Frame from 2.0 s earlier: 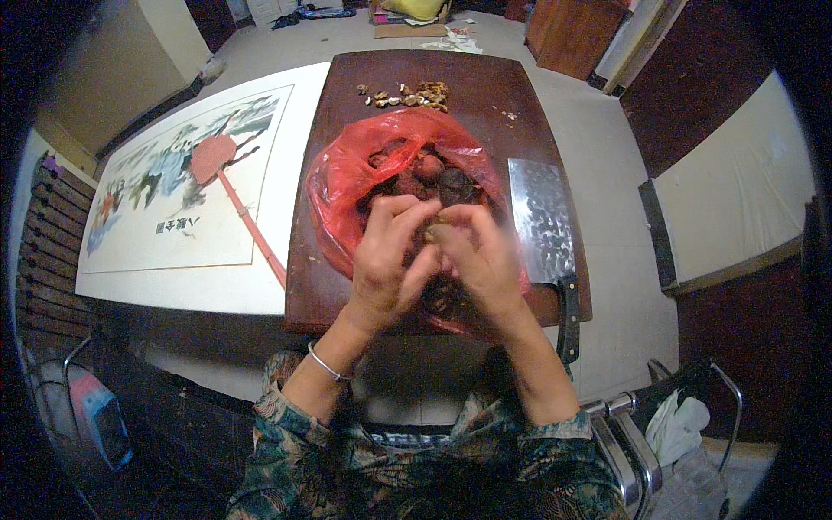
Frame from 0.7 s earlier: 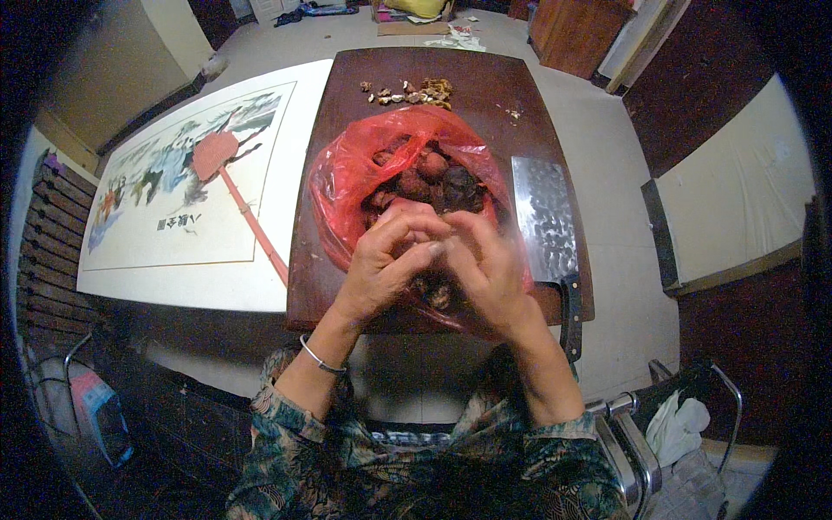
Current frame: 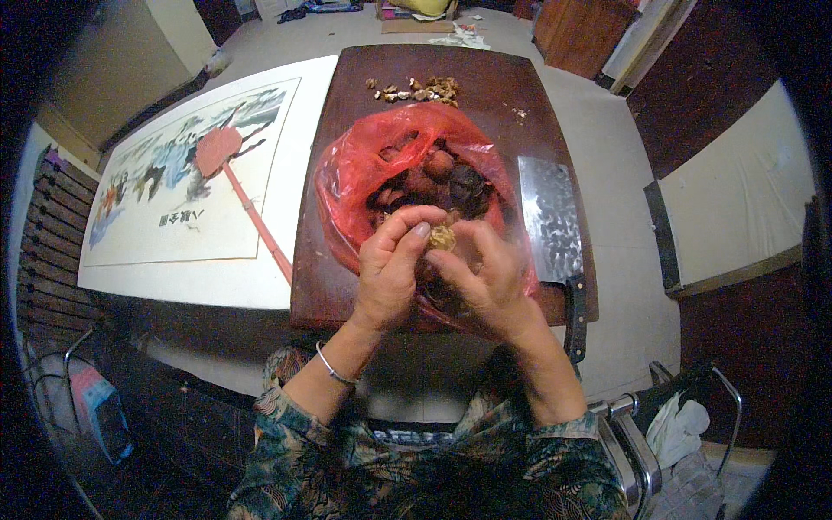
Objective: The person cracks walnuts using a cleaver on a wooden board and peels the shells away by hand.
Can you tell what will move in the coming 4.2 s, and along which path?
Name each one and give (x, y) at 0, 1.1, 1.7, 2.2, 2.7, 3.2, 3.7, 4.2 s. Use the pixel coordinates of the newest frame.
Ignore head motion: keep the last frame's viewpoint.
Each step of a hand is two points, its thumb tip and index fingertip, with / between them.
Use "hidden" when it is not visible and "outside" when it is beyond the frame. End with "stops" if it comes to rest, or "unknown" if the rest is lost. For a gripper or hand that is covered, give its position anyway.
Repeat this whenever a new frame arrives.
cracked walnut with pale kernel: (442, 238) (423, 231) (440, 222) (445, 233) (453, 235) (449, 235) (458, 242) (456, 239)
left hand: (422, 228)/(440, 215) (406, 209)/(420, 198) (426, 217)/(437, 201) (439, 228)/(443, 213) (446, 241)/(449, 219) (441, 244)/(447, 218) (447, 252)/(455, 226) (447, 246)/(451, 227)
right hand: (432, 261)/(452, 231) (430, 250)/(432, 238) (442, 247)/(454, 216) (449, 257)/(452, 218) (459, 254)/(463, 221) (455, 250)/(465, 226) (460, 253)/(469, 230) (455, 258)/(466, 233)

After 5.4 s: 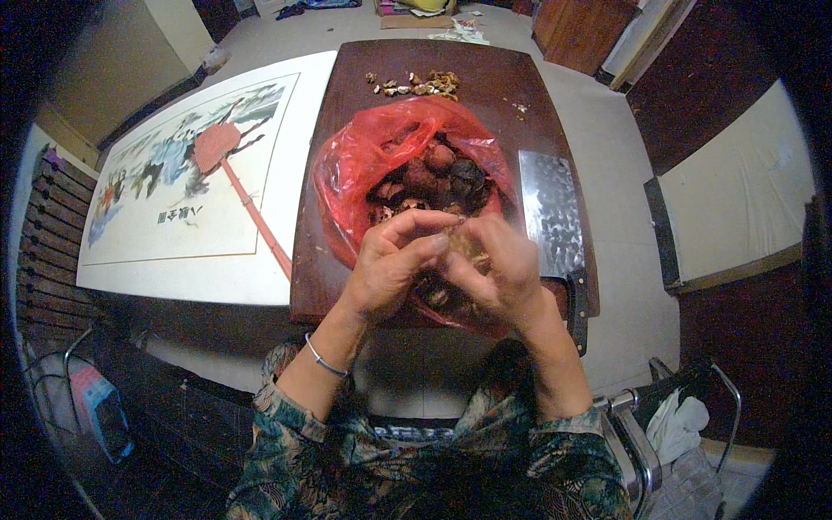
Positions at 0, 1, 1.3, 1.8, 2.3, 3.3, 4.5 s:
cracked walnut with pale kernel: (459, 240) (475, 208) (486, 204) (496, 207) (484, 219) (470, 232) (455, 262)
left hand: (441, 240)/(450, 219) (440, 238)/(443, 214) (429, 243)/(438, 224) (425, 225)/(436, 202) (416, 223)/(445, 207) (450, 248)/(451, 218) (447, 259)/(449, 243)
right hand: (453, 256)/(464, 233) (477, 215)/(481, 196) (492, 206)/(492, 192) (498, 214)/(496, 196) (497, 220)/(485, 206) (486, 224)/(476, 209) (466, 268)/(470, 256)

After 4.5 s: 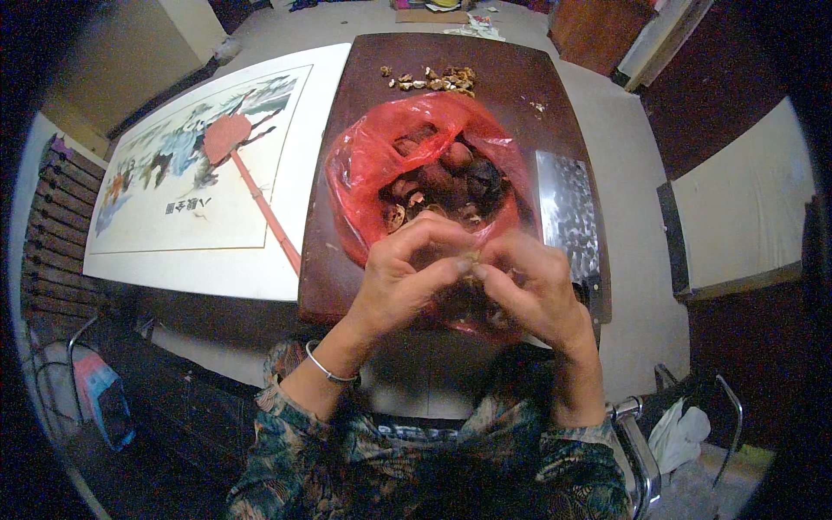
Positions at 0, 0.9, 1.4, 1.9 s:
cracked walnut with pale kernel: (472, 264) (456, 245) (402, 212) hidden
left hand: (463, 261)/(467, 244) (445, 249)/(449, 227) (400, 217)/(407, 192) (448, 235)/(440, 219)
right hand: (483, 271)/(487, 258) (505, 236)/(504, 228) (473, 235)/(476, 221) (480, 247)/(490, 228)

